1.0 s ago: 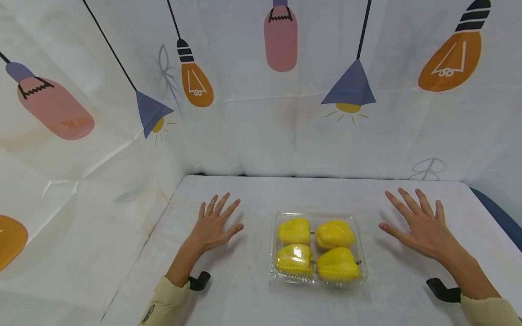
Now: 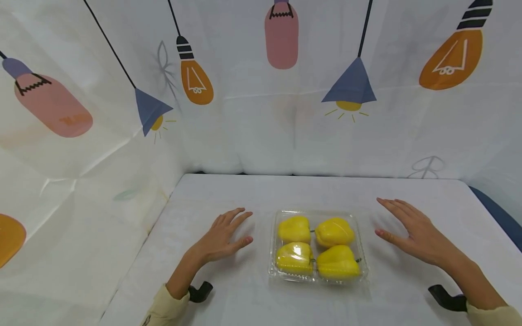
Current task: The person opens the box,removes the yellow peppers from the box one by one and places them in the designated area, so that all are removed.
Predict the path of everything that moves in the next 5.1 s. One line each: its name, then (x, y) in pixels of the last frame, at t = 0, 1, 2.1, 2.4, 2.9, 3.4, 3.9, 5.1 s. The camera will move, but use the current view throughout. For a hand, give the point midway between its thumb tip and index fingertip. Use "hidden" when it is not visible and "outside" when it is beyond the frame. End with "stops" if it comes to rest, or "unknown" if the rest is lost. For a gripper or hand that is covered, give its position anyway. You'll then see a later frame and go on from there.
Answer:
left hand: (252, 228) (263, 242) (270, 253) stops
right hand: (381, 219) (372, 238) (368, 251) (368, 254) (364, 258) stops

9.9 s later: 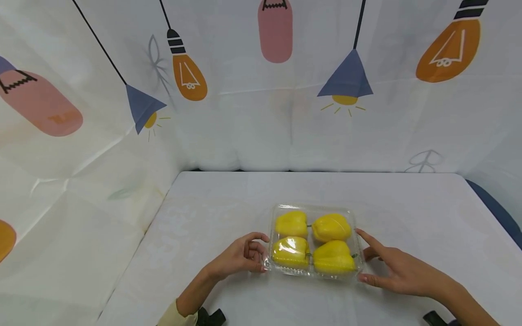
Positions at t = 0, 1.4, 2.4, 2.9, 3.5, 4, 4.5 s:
right hand: (361, 254) (362, 258) (367, 282) (369, 287) (367, 282) (366, 276) (372, 265)

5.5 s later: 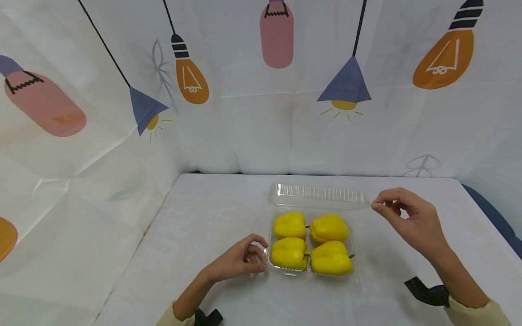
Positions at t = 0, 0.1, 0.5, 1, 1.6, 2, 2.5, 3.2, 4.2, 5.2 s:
right hand: (381, 208) (380, 204) (373, 190) (359, 191) (351, 199) (349, 201) (349, 201) (347, 205) (355, 226) (357, 245)

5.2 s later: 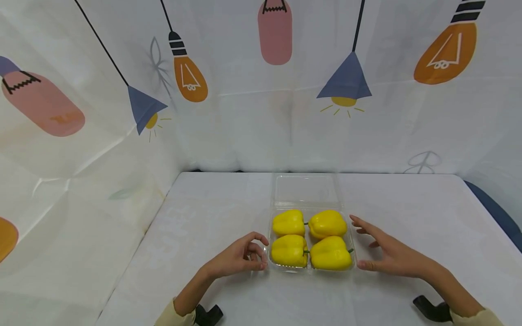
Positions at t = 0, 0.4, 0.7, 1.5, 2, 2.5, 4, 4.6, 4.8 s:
left hand: (268, 258) (268, 259) (267, 258) (274, 249) (285, 250) (290, 252) stops

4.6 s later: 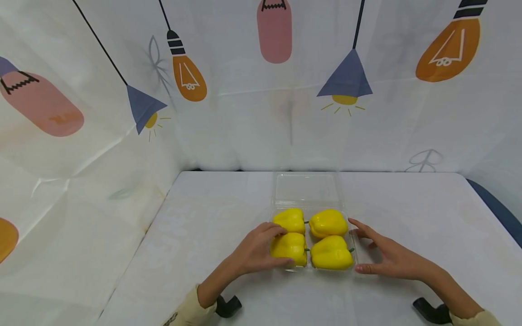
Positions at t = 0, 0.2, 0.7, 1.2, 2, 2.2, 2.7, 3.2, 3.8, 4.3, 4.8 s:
yellow bell pepper: (289, 249) (288, 249) (286, 246) (282, 242) (262, 229) (257, 226) (251, 223) (249, 220) stops
left hand: (292, 252) (292, 251) (285, 245) (279, 241) (262, 228) (256, 226) (250, 221) (246, 217) stops

